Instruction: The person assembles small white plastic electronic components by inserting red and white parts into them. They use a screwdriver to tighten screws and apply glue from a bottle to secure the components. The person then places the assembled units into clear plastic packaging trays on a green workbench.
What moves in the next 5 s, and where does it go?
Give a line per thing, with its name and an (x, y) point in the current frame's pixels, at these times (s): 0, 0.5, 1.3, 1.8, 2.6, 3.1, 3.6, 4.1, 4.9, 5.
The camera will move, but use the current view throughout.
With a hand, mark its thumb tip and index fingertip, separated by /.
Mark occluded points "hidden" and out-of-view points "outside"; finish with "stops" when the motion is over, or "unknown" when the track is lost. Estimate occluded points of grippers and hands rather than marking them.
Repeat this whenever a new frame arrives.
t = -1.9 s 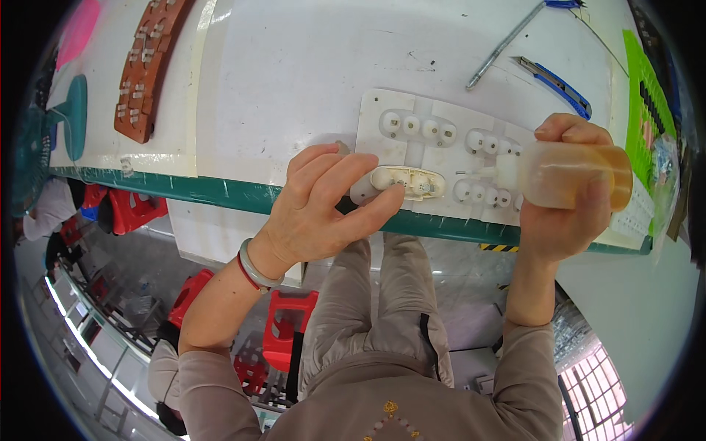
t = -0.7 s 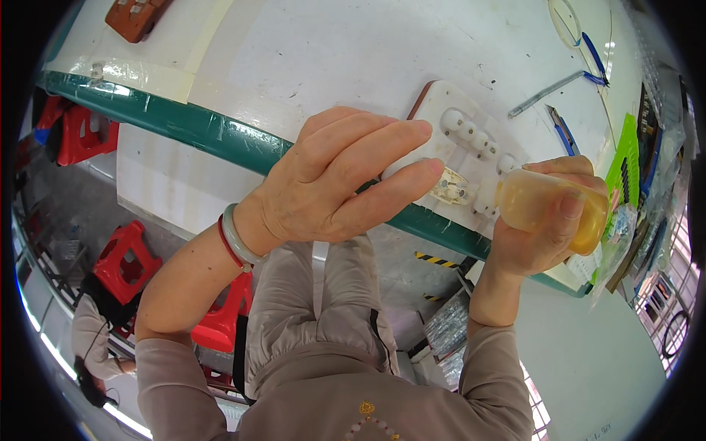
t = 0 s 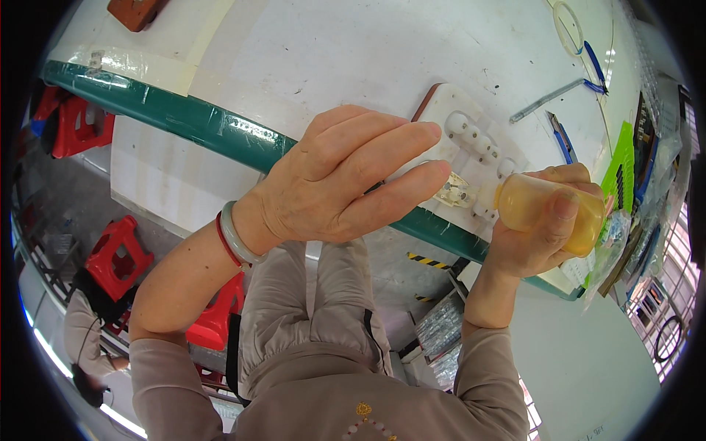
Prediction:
squeeze bottle of amber glue: (546, 212) (548, 211) (549, 206) (546, 201) (553, 212) (549, 229) (594, 182) (512, 8) (552, 26) (552, 26)
white oval plastic housing: (451, 189) (452, 190) (453, 189) (453, 191) (447, 186) (446, 186) (440, 188) (438, 183) outside outside
left hand: (395, 173)/(433, 173) (394, 174)/(430, 175) (391, 172)/(432, 172) (394, 172)/(425, 173) (407, 185)/(416, 165) (407, 199)/(423, 162) (409, 202)/(443, 163) (417, 197)/(449, 167) outside outside
right hand: (564, 194)/(554, 190) (559, 189)/(553, 189) (562, 186)/(556, 186) (552, 178)/(552, 181) (557, 191)/(550, 196) (528, 211)/(551, 206) (618, 209)/(595, 148) (508, 17)/(541, 0) (384, 415)/(381, 434) (312, 436)/outside

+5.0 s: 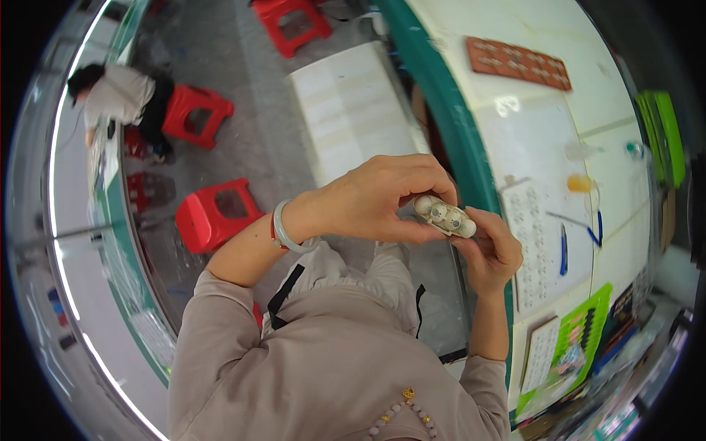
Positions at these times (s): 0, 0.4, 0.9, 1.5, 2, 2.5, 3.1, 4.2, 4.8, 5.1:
white oval plastic housing: (445, 217) (169, 239) (133, 274) (130, 292) (159, 340) (167, 346) (131, 341) (85, 217) (84, 225) (84, 227)
red circuit board with battery: hidden hidden hidden hidden (163, 353) (166, 351) (117, 335) (78, 206) (78, 214) (78, 214)
left hand: (431, 234)/(448, 205) (153, 288)/(149, 240) (126, 277)/(130, 264) (129, 295)/(129, 287) (161, 345)/(161, 339) (169, 351)/(169, 345) (135, 349)/(132, 338) (84, 220)/(86, 216) (83, 230)/(85, 224) (81, 230)/(85, 223)
right hand: (449, 237)/(464, 210) (179, 249)/(166, 232) (130, 269)/(131, 270) (129, 282)/(130, 281) (159, 345)/(159, 347) (167, 348)/(164, 349) (119, 331)/(121, 332) (80, 204)/(80, 204) (78, 207)/(81, 211) (80, 210)/(81, 211)

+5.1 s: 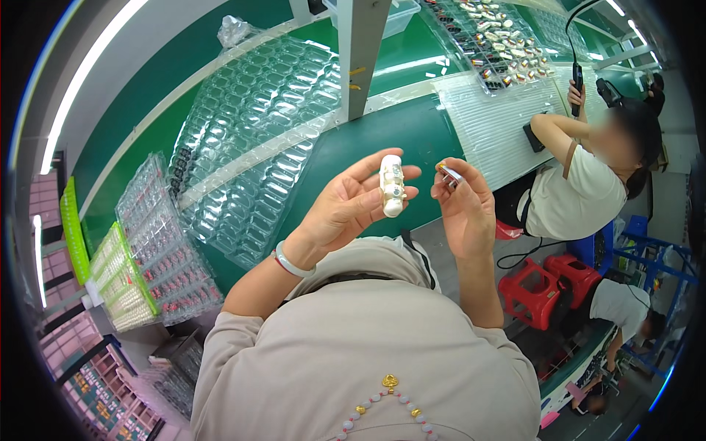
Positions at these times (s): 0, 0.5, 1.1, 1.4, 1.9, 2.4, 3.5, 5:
white oval plastic housing: (392, 185) (390, 203) (401, 209) (412, 214) (414, 211) (412, 211) (459, 182) (486, 120)
red circuit board with battery: (450, 175) (420, 203) (439, 211) (432, 209) (431, 209) (424, 213) (454, 190) hidden
left hand: (387, 189)/(398, 152) (383, 210)/(398, 168) (391, 217)/(411, 175) (408, 223)/(419, 187) (411, 218)/(418, 186) (412, 226)/(418, 185) (453, 183)/(455, 172) (484, 117)/(476, 107)
right hand: (461, 182)/(449, 159) (418, 214)/(416, 178) (424, 228)/(452, 190) (428, 230)/(437, 188) (431, 228)/(436, 188) (421, 236)/(428, 197) (438, 233)/(475, 192) (442, 240)/(441, 235)

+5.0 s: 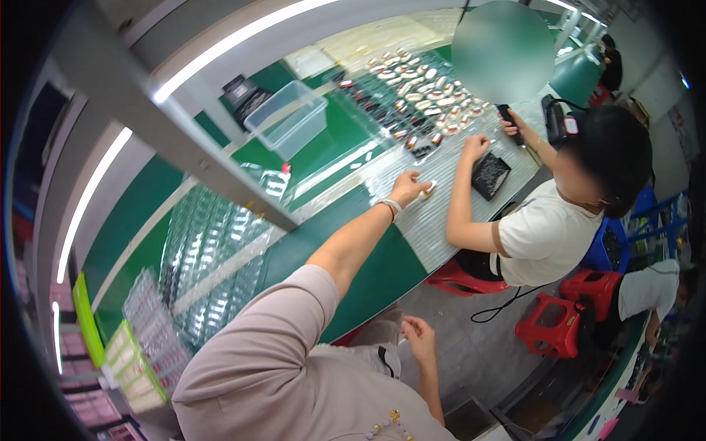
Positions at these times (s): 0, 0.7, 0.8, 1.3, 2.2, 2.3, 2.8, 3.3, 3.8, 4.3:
left hand: (425, 187)/(416, 179) (242, 370)/(265, 377) (257, 378)/(273, 379) outside (270, 438)/(272, 435) (269, 428)/(270, 426) outside (263, 440)/(258, 433) (287, 425)/(281, 411) (269, 429)/(273, 421)
right hand: (404, 324)/(404, 318) (305, 346)/(302, 337) (289, 357)/(285, 347) (405, 334)/(406, 328) (400, 439)/(395, 430) (397, 438)/(392, 428) (400, 436)/(398, 433) (342, 406)/(349, 386) (296, 419)/(284, 405) (270, 424)/(275, 411)

